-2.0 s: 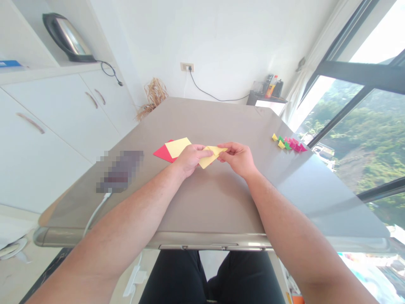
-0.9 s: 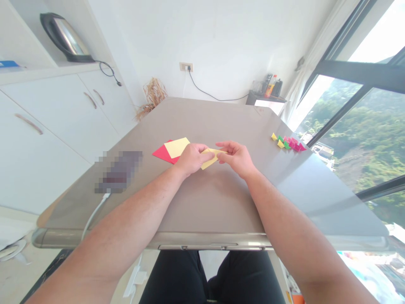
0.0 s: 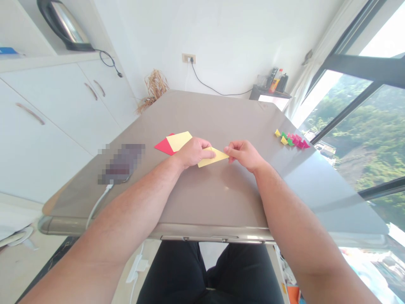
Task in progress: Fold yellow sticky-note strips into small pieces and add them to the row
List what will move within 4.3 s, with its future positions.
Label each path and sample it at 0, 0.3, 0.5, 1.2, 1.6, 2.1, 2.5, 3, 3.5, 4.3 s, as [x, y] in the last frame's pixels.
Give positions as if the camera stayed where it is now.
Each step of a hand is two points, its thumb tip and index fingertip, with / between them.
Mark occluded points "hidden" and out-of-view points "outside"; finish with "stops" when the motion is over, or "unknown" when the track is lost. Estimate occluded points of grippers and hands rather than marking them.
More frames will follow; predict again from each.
left hand: [215, 155]/[207, 156] [216, 155]/[209, 157] [216, 154]/[209, 156] [220, 158]/[210, 160] [220, 162]/[214, 163] [219, 157]/[212, 159] [217, 152]/[212, 153] [222, 151]/[218, 152] [216, 147]/[213, 150] [221, 154]/[213, 157]
right hand: [223, 148]/[230, 156] [221, 150]/[224, 155] [219, 153]/[226, 158] [220, 155]/[221, 156] [220, 155]/[221, 156] [220, 153]/[226, 158] [223, 150]/[226, 154] [223, 152]/[224, 154] [227, 150]/[228, 153] [222, 147]/[223, 147]

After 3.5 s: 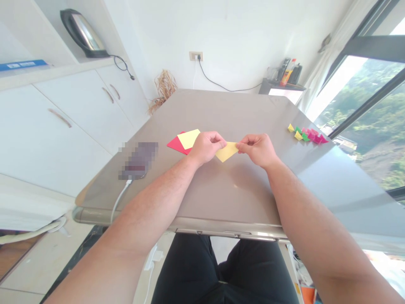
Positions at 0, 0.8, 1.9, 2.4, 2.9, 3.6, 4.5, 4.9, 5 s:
folded yellow sticky note: [227, 151] [222, 156] [225, 141] [225, 141] stops
left hand: [227, 143]/[223, 146] [232, 150]/[223, 153] [228, 145]/[225, 145] [230, 149]/[226, 148] [230, 148]/[227, 146] [231, 144]/[231, 146] stops
right hand: [237, 146]/[239, 149] [233, 143]/[234, 143] [233, 152]/[228, 149] [229, 156]/[227, 153] [231, 142]/[234, 146] [233, 137]/[236, 142] [231, 139]/[237, 128] stops

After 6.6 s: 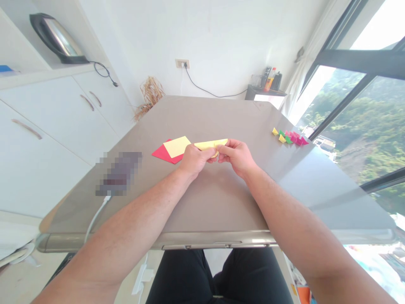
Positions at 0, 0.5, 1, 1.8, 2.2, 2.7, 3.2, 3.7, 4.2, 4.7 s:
left hand: [217, 151]/[218, 152] [218, 151]/[218, 152] [220, 149]/[219, 151] [219, 151]/[219, 152] [219, 150]/[218, 153] [215, 148]/[214, 151] [217, 148]/[216, 151] [214, 146]/[210, 151] stops
right hand: [216, 147]/[223, 151] [217, 147]/[226, 152] [215, 149]/[226, 152] [215, 148]/[225, 152] [217, 147]/[227, 152] [231, 137]/[235, 142] [217, 147]/[224, 153] [215, 148]/[221, 156] [211, 154]/[217, 157] [210, 151]/[217, 158]

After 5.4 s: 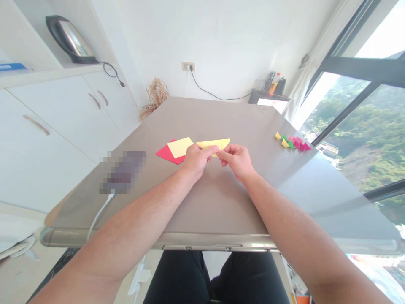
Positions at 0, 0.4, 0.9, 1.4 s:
right hand: [217, 152]/[225, 158] [224, 146]/[228, 154] [227, 144]/[227, 153] [224, 151]/[219, 144]

